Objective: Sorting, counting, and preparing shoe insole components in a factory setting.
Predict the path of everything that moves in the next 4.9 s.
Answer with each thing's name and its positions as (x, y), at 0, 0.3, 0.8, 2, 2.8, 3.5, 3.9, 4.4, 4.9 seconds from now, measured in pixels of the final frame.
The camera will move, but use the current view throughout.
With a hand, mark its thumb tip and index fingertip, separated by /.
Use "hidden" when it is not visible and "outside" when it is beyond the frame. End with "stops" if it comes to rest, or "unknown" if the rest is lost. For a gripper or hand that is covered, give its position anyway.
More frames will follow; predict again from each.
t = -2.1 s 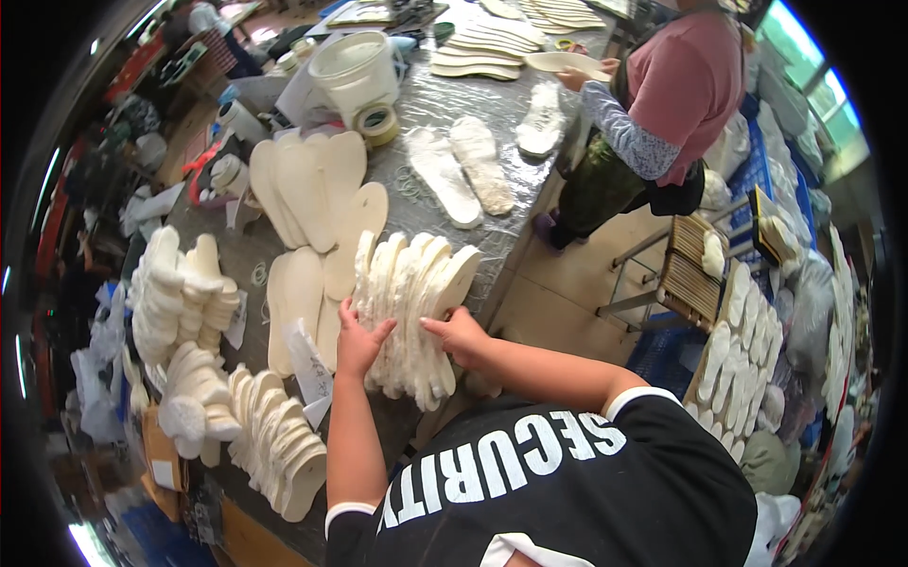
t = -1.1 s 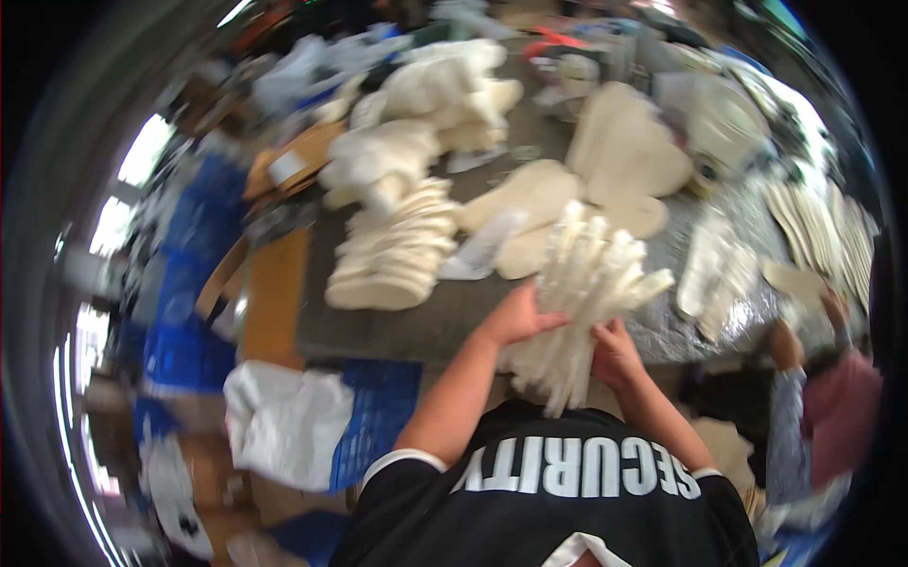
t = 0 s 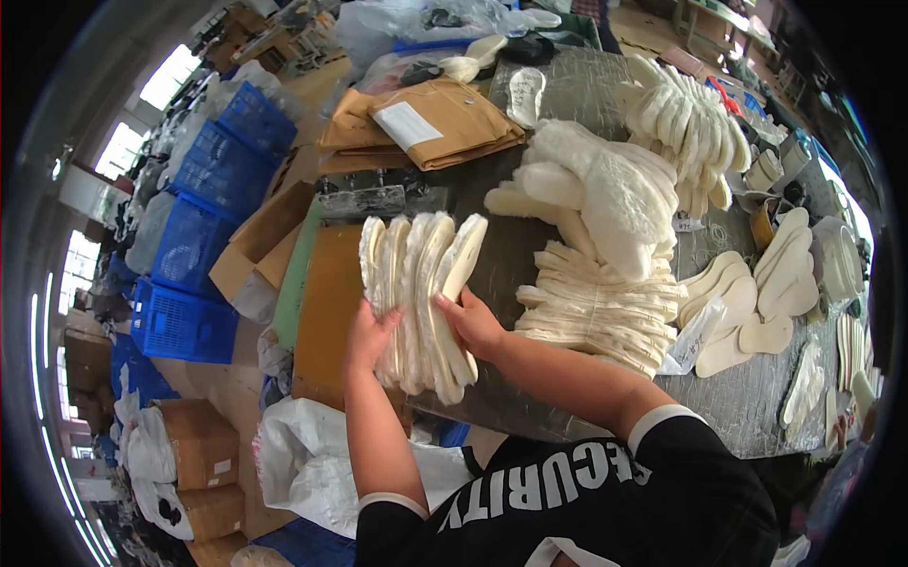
stack of fleece-lined insoles: (418, 301) (432, 293) (431, 274) (431, 295) stops
white paper slip with handwriting: (692, 336) (692, 336) (692, 336) (767, 452) (762, 368) (777, 409) (760, 414) (648, 395) (704, 406)
left hand: (410, 305)/(392, 293) (412, 311)/(386, 297) (414, 311)/(375, 283) (735, 493)/(740, 488) (740, 348)/(735, 350) (754, 401)/(749, 400) (727, 419)/(721, 419) (591, 415)/(586, 412) (660, 393)/(657, 392)
right hand: (442, 296)/(446, 291) (444, 305)/(480, 295) (432, 327)/(460, 298) (741, 467)/(744, 450) (774, 452)/(770, 450) (783, 399)/(782, 392) (768, 378)/(767, 384) (701, 404)/(691, 386) (738, 366)/(736, 366)

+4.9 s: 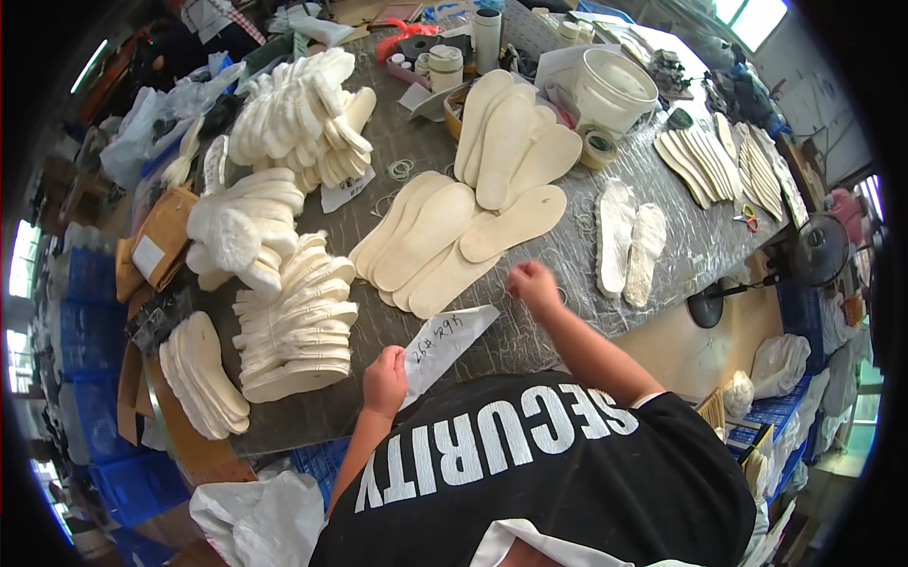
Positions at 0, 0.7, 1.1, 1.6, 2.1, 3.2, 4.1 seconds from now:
white paper slip with handwriting: (444, 344) (472, 321) stops
flat cream insole: (514, 221) (515, 229) (543, 227) (523, 215) (538, 189) (538, 163) (542, 161)
flat cream insole: (450, 281) (450, 281) (450, 281) (450, 281) (450, 281) (450, 281) (457, 244)
left hand: (399, 354)/(399, 354) (426, 312)/(418, 301) (450, 275)/(453, 278) (463, 274)/(468, 283) (495, 267)/(501, 269) (510, 251)/(511, 251) (457, 307)/(434, 281)
right hand: (509, 270)/(510, 270) (565, 212)/(565, 206) (590, 225)/(598, 221) (571, 190)/(568, 192) (577, 152)/(571, 150) (579, 133)/(574, 119) (478, 223)/(471, 219)

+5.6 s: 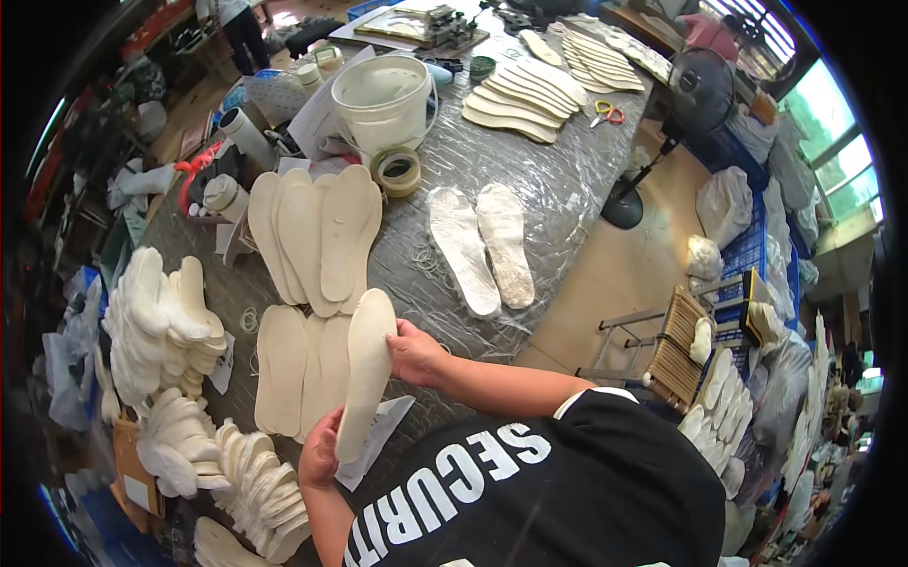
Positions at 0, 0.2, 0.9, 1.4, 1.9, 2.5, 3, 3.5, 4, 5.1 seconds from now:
flat cream insole: (366, 369) (403, 388) (438, 363) (425, 338) (461, 251) (456, 247) (451, 241) (457, 234) (462, 244) (441, 232)
flat cream insole: (335, 366) (335, 366) (341, 364) (318, 366) (313, 379) (314, 387) stops
left hand: (336, 430)/(345, 407) (400, 439)/(401, 402) (348, 391)/(315, 381) (332, 397)/(319, 386) (333, 407)/(285, 387) (471, 306)/(468, 307) (471, 302)/(471, 306) (454, 295)/(455, 297) (452, 302)/(450, 305) (401, 293)/(415, 289)
right hand: (380, 332)/(375, 324) (391, 361)/(403, 326) (440, 314)/(415, 327) (420, 289)/(386, 310) (457, 218)/(451, 221) (461, 221)/(459, 220) (464, 218)/(457, 221) (497, 249)/(492, 253) (487, 303)/(478, 303) (511, 289)/(512, 272)

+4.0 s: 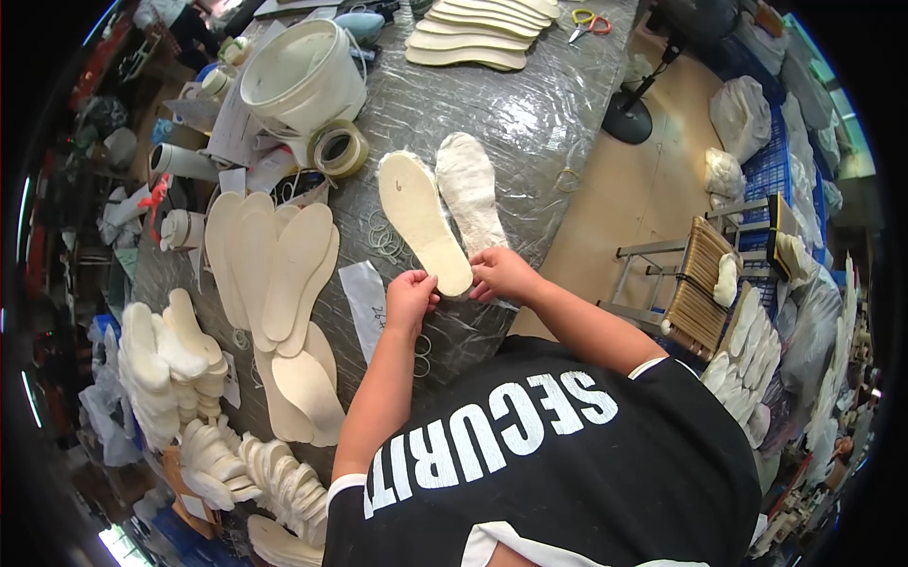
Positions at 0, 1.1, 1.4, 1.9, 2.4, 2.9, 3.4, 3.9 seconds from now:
flat cream insole: (423, 224) (383, 225) (376, 225) (396, 223) (391, 222) (378, 229) (418, 246) (585, 228)
white fleece insole liner: (413, 239) (413, 239) (413, 239) (413, 239) (430, 225) (439, 237) (551, 219) (699, 294)
off-white fleece insole liner: (471, 196) (471, 196) (470, 209) (467, 203) (458, 196) (483, 211) (577, 214) (695, 307)
left hand: (435, 276)/(433, 279) (374, 281)/(387, 275) (377, 280)/(385, 269) (398, 275)/(409, 266) (400, 274)/(411, 267) (379, 291)/(385, 289) (402, 304)/(408, 299) (543, 270)/(552, 260)
right hand: (472, 272)/(465, 271) (498, 254)/(499, 231) (499, 261)/(484, 245) (477, 264)/(462, 259) (453, 263)/(458, 257) (477, 273)/(484, 270) (586, 226)/(593, 228) (672, 293)/(672, 276)

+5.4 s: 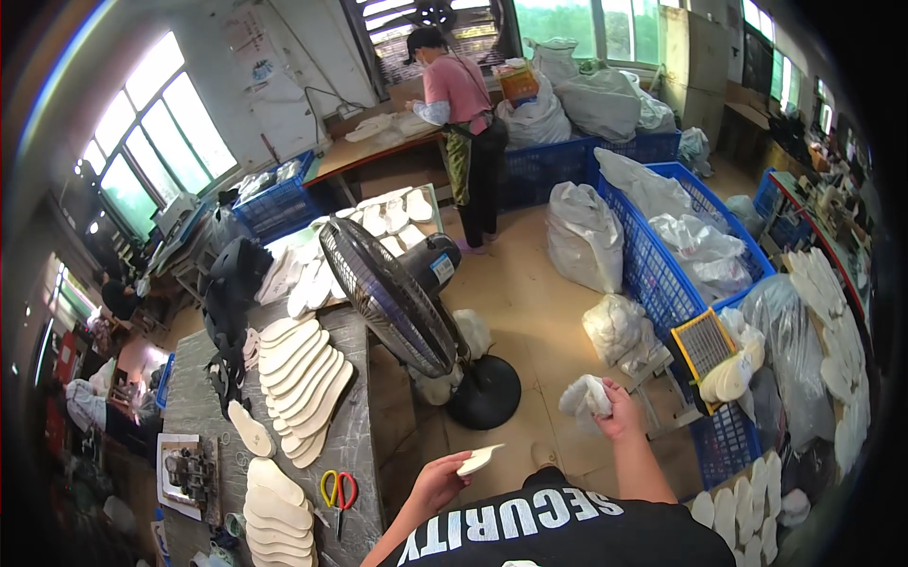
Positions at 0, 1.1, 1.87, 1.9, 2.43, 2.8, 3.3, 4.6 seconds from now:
flat cream insole: (480, 458) (490, 446) (457, 506) (452, 516) outside outside outside outside
white fleece insole liner: (580, 398) (561, 309) (485, 444) (457, 456) outside outside stops
off-white fleece insole liner: (590, 395) (573, 317) (515, 432) (492, 440) outside outside stops
cream insole with fuzzy edge: hidden (509, 235) (509, 235) (509, 235) (509, 235) (509, 235) (509, 235) outside
left hand: (461, 464)/(472, 455) (482, 451)/(479, 449) (441, 526)/(442, 519) (437, 534)/(439, 528) outside unknown
right hand: (603, 385)/(603, 379) (577, 312)/(575, 306) (540, 425)/(529, 416) (522, 430)/(509, 421) outside outside outside/(441, 553) outside

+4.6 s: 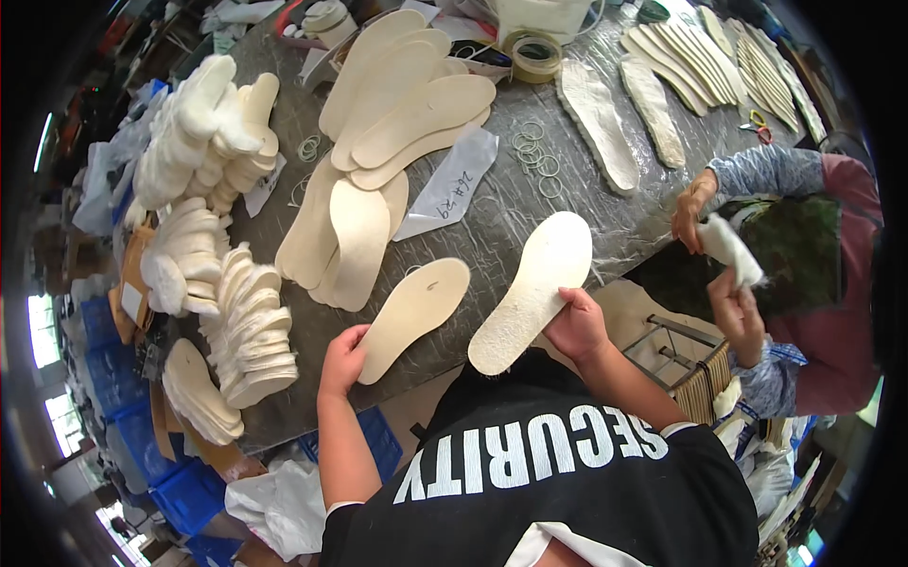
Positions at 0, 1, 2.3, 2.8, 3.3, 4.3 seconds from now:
flat cream insole: (411, 316) (358, 246) (339, 239) stops
cream insole with fuzzy edge: (532, 291) (499, 310) (405, 326) (405, 326) (407, 328) (380, 356)
white fleece liner with handwriting: (731, 248) (731, 248) (731, 248) (731, 248) (731, 248) (503, 282)
left hand: (368, 345)/(375, 330) (321, 286)/(369, 276) (375, 357)/(386, 341) (377, 353)/(388, 341) (375, 349)/(384, 340) (353, 377)/(361, 366)
right hand: (560, 292)/(536, 267) (509, 326)/(489, 301) (538, 258)/(526, 242) (547, 251)/(538, 250) (535, 254)/(530, 247) (541, 301)/(541, 287)

